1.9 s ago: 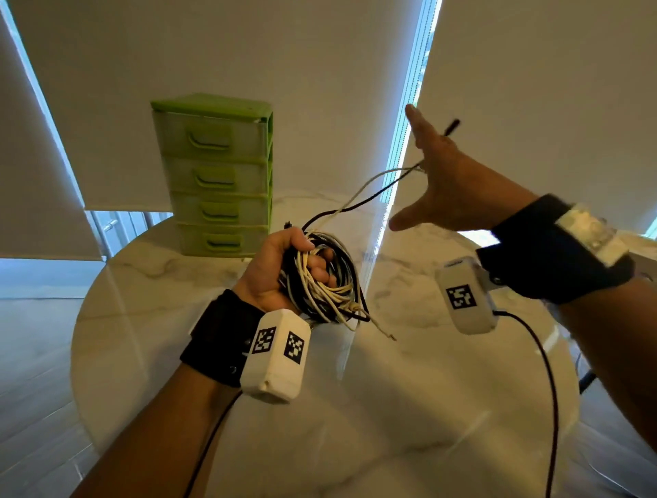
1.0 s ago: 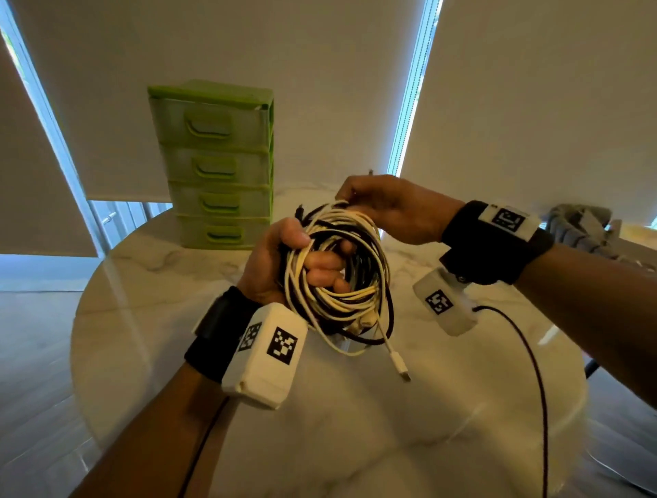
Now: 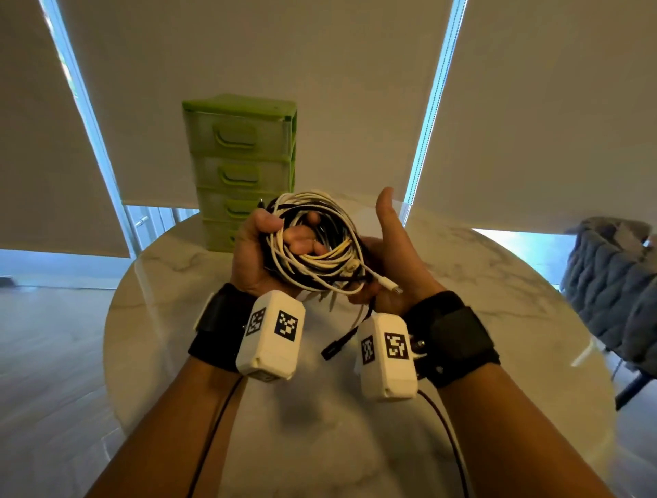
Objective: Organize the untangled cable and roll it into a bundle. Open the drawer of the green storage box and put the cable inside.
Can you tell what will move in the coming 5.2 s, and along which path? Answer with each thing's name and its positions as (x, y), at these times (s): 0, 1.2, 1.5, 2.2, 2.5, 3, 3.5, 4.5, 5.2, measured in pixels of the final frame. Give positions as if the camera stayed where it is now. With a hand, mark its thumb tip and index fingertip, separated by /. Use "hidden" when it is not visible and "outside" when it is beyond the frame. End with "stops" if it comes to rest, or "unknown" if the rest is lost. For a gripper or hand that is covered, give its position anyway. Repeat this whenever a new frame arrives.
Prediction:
black and white cable bundle: (315, 243) (347, 250) (370, 249) (387, 243) (400, 239) (412, 227) (337, 233) (277, 233) (273, 254)
green plastic storage box: (242, 173) (242, 173) (242, 173) (242, 173) (242, 173) (242, 173) (250, 172) (270, 166) (269, 170)
translucent drawer with green handle: (221, 237) (221, 237) (221, 237) (221, 237) (221, 237) (221, 237) (221, 237) hidden (256, 257)
left hand: (300, 222)/(326, 220) (352, 257)/(367, 239) (367, 266)/(384, 249) (383, 242)/(390, 241) (396, 242)/(403, 236) (267, 207)/(267, 218) (256, 143)/(225, 87) (278, 138)/(257, 107) (271, 145)/(257, 106)
right hand: (376, 191)/(314, 252) (357, 248)/(339, 256) (371, 252)/(363, 242) (382, 251)/(370, 239) (391, 253)/(385, 241) (408, 236)/(406, 224) (334, 240)/(325, 224) (281, 244)/(278, 239) (283, 252)/(280, 251)

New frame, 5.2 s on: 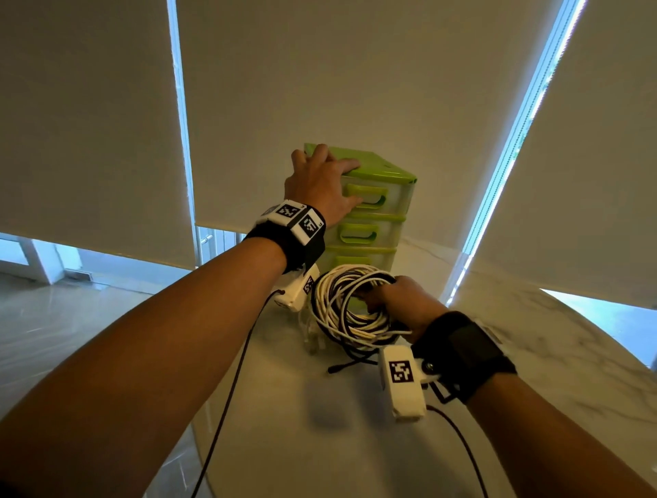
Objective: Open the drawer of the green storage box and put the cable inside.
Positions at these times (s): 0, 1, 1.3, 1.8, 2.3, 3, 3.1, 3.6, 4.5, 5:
black and white cable bundle: (354, 306) (374, 396) (403, 362) (458, 247) (402, 255) (358, 296) (356, 302) (347, 314) (352, 323) (353, 331)
translucent drawer with green handle: (349, 313) (358, 359) (352, 362) stops
left hand: (367, 199)/(357, 162) (352, 237)/(355, 168) (356, 234)/(355, 164) (373, 169)/(407, 211) (417, 246)/(398, 219) (365, 292)/(355, 275) (351, 284)/(339, 253) (342, 292)/(349, 284) (353, 322)/(358, 286) (360, 327)/(364, 311)
right hand: (366, 305)/(361, 303) (379, 373)/(375, 373) (417, 348)/(412, 351) (462, 250)/(452, 236) (417, 251)/(411, 243) (363, 270)/(369, 291) (361, 273)/(368, 296) (357, 287)/(367, 304) (357, 294)/(359, 311) (358, 307)/(359, 319)

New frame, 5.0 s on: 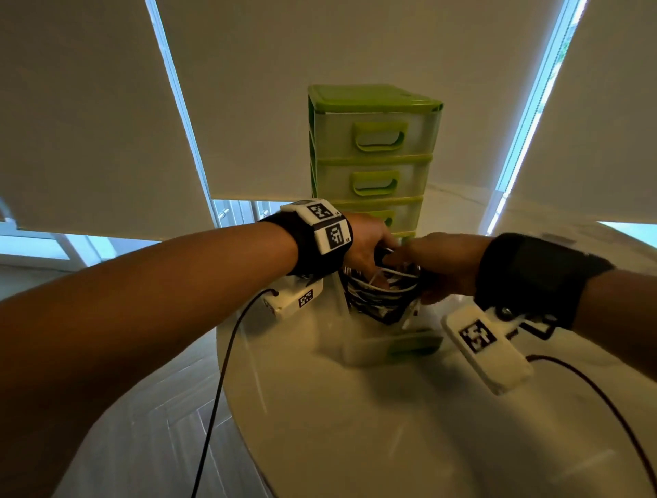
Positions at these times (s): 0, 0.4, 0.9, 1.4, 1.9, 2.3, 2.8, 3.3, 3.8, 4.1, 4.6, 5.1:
black and white cable bundle: (382, 289) (380, 293) (386, 289) (375, 290) (369, 279) (359, 270) (351, 266) (357, 266) (335, 259) (344, 263) stops
left hand: (389, 284)/(393, 265) (385, 288)/(388, 278) (368, 263)/(377, 250) (362, 265)/(366, 253) (400, 119)/(400, 87) (386, 132)/(384, 92) stops
right hand: (385, 263)/(387, 275) (396, 299)/(382, 283) (392, 302)/(379, 250) (366, 287)/(345, 263) (366, 283)/(350, 253) (359, 275)/(347, 250) (363, 258)/(348, 250) (375, 242)/(373, 249) (360, 276)/(354, 265) (375, 291)/(353, 251) (374, 281)/(348, 250) (401, 281)/(354, 271)

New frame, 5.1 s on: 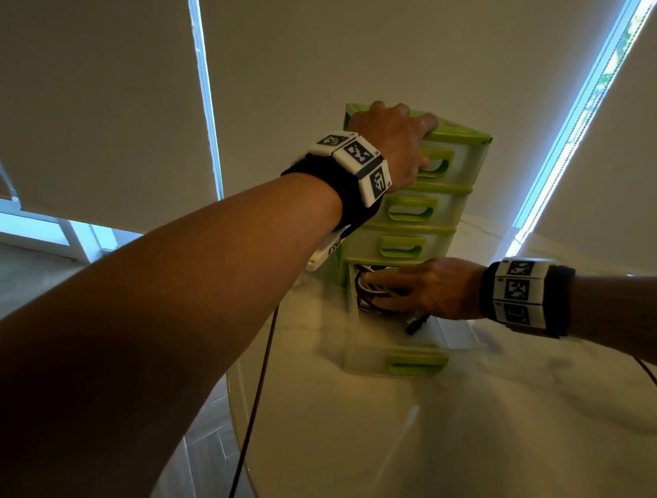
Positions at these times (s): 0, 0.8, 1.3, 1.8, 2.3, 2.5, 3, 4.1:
black and white cable bundle: (380, 291) (380, 288) (433, 287) (433, 287) (433, 287) (433, 287) (433, 287) hidden
green plastic storage box: (410, 199) (411, 201) (410, 201) (412, 201) (410, 204) (408, 205) (388, 201) (377, 198)
translucent drawer with green handle: (403, 341) (403, 341) (403, 341) (405, 326) (391, 299) (392, 300) (370, 286) (367, 274)
left hand: (428, 158)/(431, 119) (428, 161)/(431, 121) (425, 156)/(428, 118) (429, 153)/(431, 115) (395, 188)/(345, 101) (361, 286)/(360, 229) (339, 277)/(336, 222) (348, 254)/(332, 236)
right hand: (425, 314)/(377, 298) (382, 318)/(354, 297) (429, 388)/(394, 315) (424, 340)/(415, 276) (439, 295)/(444, 242) (419, 304)/(437, 224) (396, 282)/(430, 237) (402, 269)/(414, 241)

